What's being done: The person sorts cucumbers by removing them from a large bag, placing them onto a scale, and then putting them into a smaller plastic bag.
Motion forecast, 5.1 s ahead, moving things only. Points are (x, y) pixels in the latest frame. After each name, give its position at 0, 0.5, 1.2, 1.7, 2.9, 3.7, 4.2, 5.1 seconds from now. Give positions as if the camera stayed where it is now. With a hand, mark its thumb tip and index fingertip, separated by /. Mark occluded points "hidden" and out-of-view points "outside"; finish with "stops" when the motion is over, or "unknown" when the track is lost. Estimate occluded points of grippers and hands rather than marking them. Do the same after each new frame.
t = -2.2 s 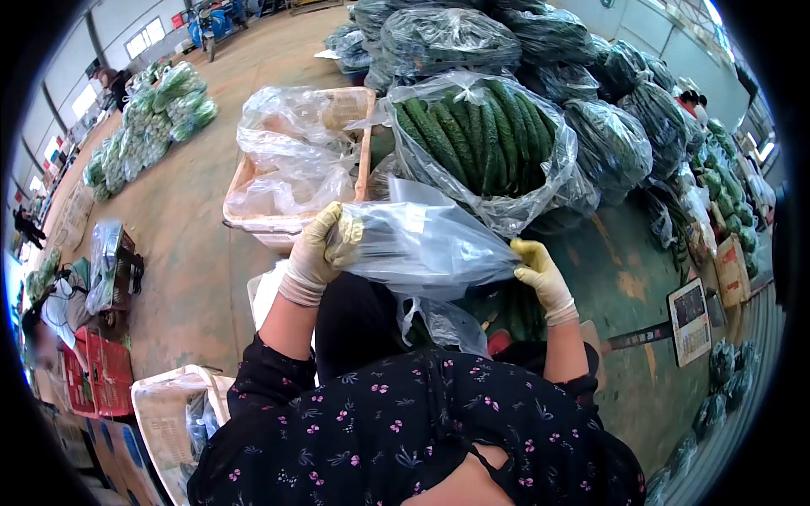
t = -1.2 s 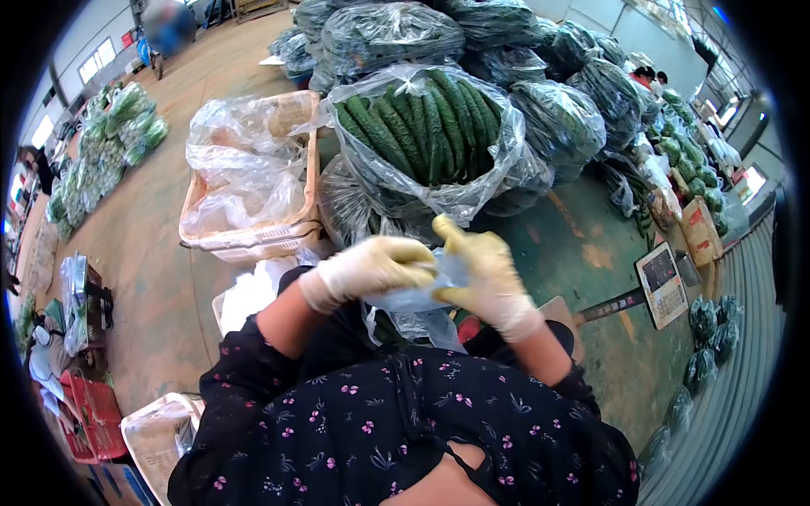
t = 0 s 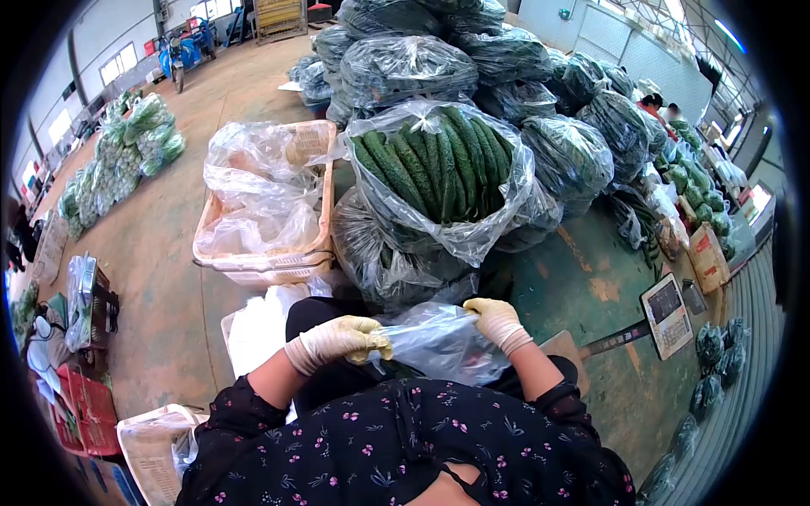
small clear plastic bag: (437, 342) (448, 323) (442, 300) (435, 300) (427, 321) (423, 323) (424, 316) (416, 318)
green cucumber: hidden (447, 161) (496, 144) (418, 140) (418, 325) (414, 323) hidden hidden
green cucumber: hidden hidden hidden hidden hidden (482, 204) (416, 344) (401, 325)
left hand: (390, 337)/(390, 350) (418, 291)/(430, 292) (410, 272)/(428, 265) (411, 273)/(427, 266) (354, 269)/(389, 262) (355, 267)/(391, 259) (350, 265)/(389, 257) (355, 270)/(392, 259)
right hand: (466, 316)/(464, 305) (442, 190)/(468, 172) (470, 169)/(475, 167) (433, 166)/(442, 159) (460, 248)/(462, 236) (461, 261)/(441, 239) (442, 359)/(443, 353) (484, 192)/(485, 181)

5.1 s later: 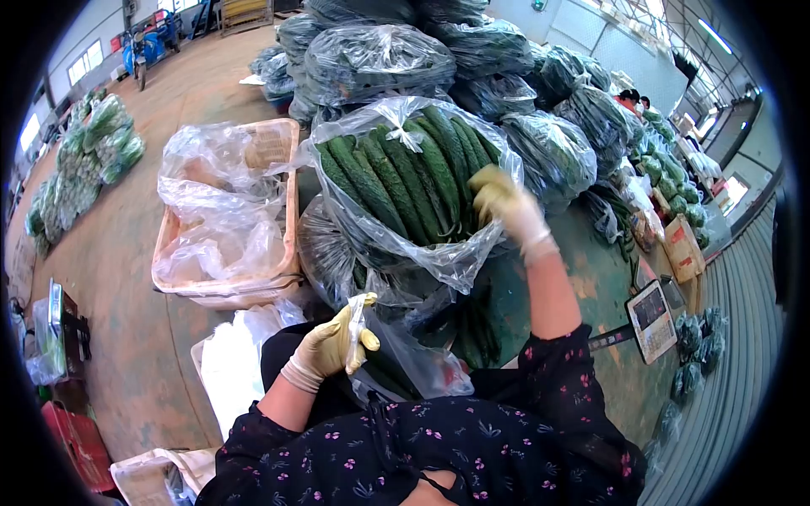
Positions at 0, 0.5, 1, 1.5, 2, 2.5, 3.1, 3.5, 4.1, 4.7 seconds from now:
green cucumber: (408, 180) (401, 165) (440, 156) (503, 248) (381, 362) (393, 371) hidden hidden hidden hidden
green cucumber: hidden hidden hidden hidden (402, 188) (388, 176) (478, 206) (390, 363) hidden hidden
right hand: (476, 214)/(477, 201) (409, 166)/(409, 148) (446, 155)/(449, 130) (507, 247)/(487, 220) (404, 383)/(398, 359) (397, 223)/(406, 202) (421, 308)/(411, 279) (419, 385)/(417, 367) (409, 224)/(421, 204) (437, 182)/(420, 195)

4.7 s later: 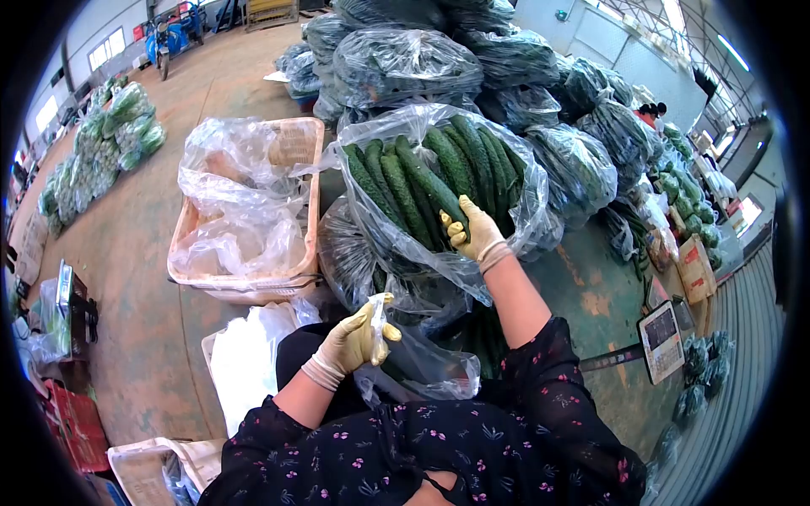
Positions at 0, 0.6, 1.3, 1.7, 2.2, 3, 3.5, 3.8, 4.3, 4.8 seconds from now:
small clear plastic bag: (421, 364) (421, 377) (394, 384) (391, 384) (418, 368) stops
green cucumber: (433, 186) (429, 244) (380, 328) (377, 324) (405, 363) (403, 366) hidden hidden hidden hidden
green cucumber: hidden hidden hidden hidden (375, 191) (368, 184) (493, 249) (399, 366) (398, 360) hidden
green cucumber: hidden (455, 176) (455, 176) (455, 176) (455, 176) (455, 176) (455, 176) (455, 176) (455, 176) (438, 165)
left hand: (360, 310)/(391, 295) (361, 312)/(388, 294) (362, 303)/(383, 302) (338, 297)/(385, 301) (321, 297)/(379, 300) (343, 300)/(390, 302) (339, 298)/(386, 302) (336, 296)/(384, 301) (344, 297)/(388, 301) (346, 297)/(390, 303)
right hand: (464, 192)/(446, 204) (465, 297)/(438, 289) (421, 362)/(422, 336) (421, 362)/(424, 330) (434, 375)/(436, 356) (378, 219)/(394, 197) (474, 289)/(451, 260) (423, 374)/(417, 356) (471, 208)/(489, 183) (429, 214)/(421, 200)

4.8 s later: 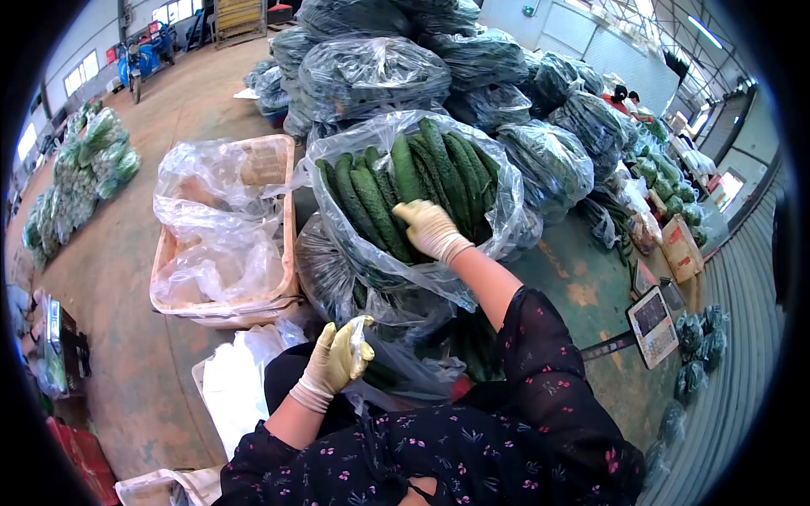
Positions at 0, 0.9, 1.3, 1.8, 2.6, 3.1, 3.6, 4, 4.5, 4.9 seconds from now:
small clear plastic bag: (405, 377) (404, 377) (404, 375) (404, 376) (405, 376) (394, 391) (406, 382) (412, 379) (530, 366) (569, 387)
green cucumber: (408, 175) (399, 190) stops
green cucumber: (443, 162) (408, 172) (419, 176) (419, 176) (419, 176) hidden hidden hidden hidden hidden
green cucumber: hidden hidden hidden (480, 176) (463, 217) (414, 273) (398, 380) (412, 376) (549, 367) (588, 382)
left hand: (325, 318)/(370, 319) (328, 319)/(370, 317) (328, 318)/(369, 316) (328, 318)/(369, 317) (330, 317)/(369, 315) (332, 320)/(366, 317) (323, 325)/(361, 322) (356, 346)/(378, 343) (529, 351)/(536, 326) (589, 329)/(588, 339)
right hand: (403, 225)/(393, 212) (415, 219)/(427, 190) (465, 202)/(484, 183) (470, 225)/(499, 195) (473, 265)/(445, 247) (407, 360)/(380, 331) (439, 392)/(431, 379) (469, 379)/(469, 372) (601, 371)/(607, 363) (612, 406)/(620, 410)

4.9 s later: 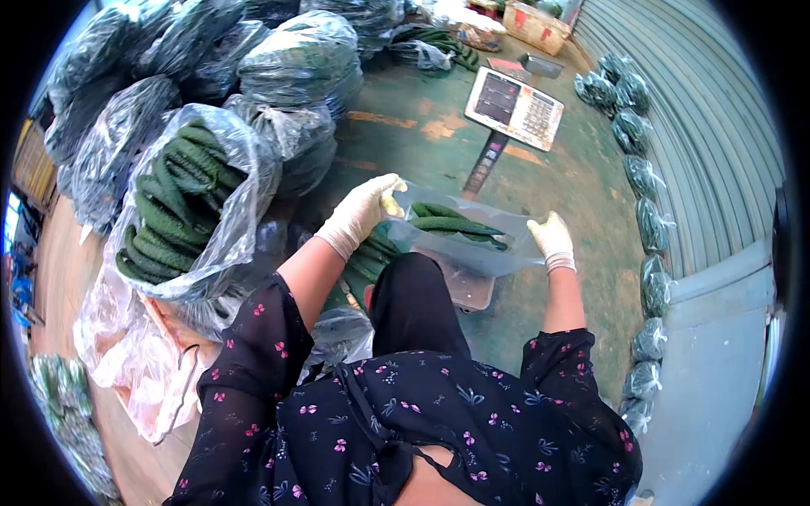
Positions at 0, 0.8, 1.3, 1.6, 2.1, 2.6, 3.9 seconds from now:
small clear plastic bag: (462, 233) (430, 234) stops
green cucumber: hidden hidden hidden hidden (189, 149) (145, 287) (173, 379)
green cucumber: hidden hidden hidden hidden (186, 129) (140, 257) (175, 342)
left hand: (393, 177)/(406, 186) (303, 230)/(317, 223) (240, 265)/(254, 256) (225, 272)/(240, 261) (204, 278)/(222, 258) (130, 290)/(134, 267) (144, 397)/(144, 359)
right hand: (527, 221)/(545, 217) (344, 191)/(334, 168) (229, 149)/(218, 116) (228, 153)/(204, 114) (203, 151)/(204, 119) (192, 308)/(161, 233) (221, 381)/(209, 352)

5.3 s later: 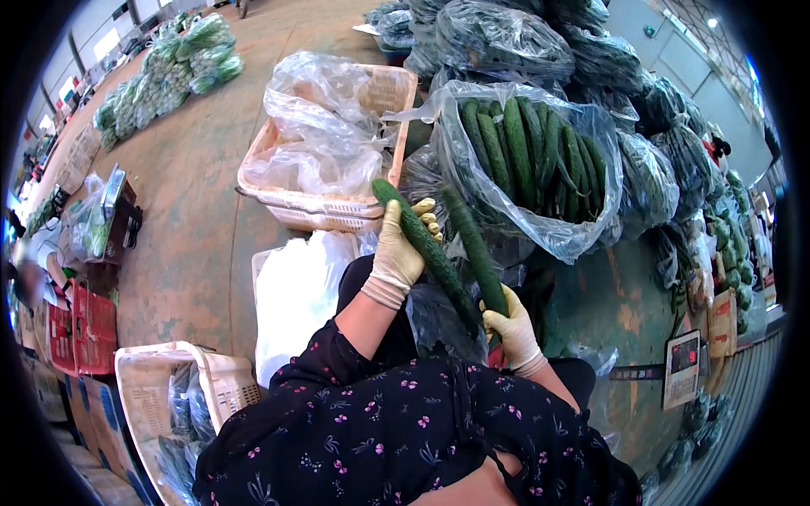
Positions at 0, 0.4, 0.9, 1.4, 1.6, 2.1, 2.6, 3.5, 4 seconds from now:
green cucumber: (428, 250) (431, 252) (434, 250) (444, 247) (534, 221) (614, 290) (438, 239) (434, 200) (457, 197)
green cucumber: (477, 253) (490, 242) (488, 248) (504, 242) (598, 258) (644, 331) (525, 263) (554, 255) (553, 256)
left hand: (397, 199)/(429, 201) (378, 201)/(428, 203) (411, 216)/(431, 208) (399, 200)/(448, 209) (463, 219)/(497, 225) (514, 275)/(519, 277) (449, 229)/(450, 235) (444, 219)/(438, 213) (480, 236)/(484, 234)
right hand: (487, 310)/(495, 279) (485, 312)/(481, 289) (480, 315)/(483, 290) (492, 315)/(498, 288) (565, 323)/(564, 295) (598, 370)/(603, 345) (516, 326)/(528, 298) (551, 312)/(556, 294) (578, 302)/(547, 295)

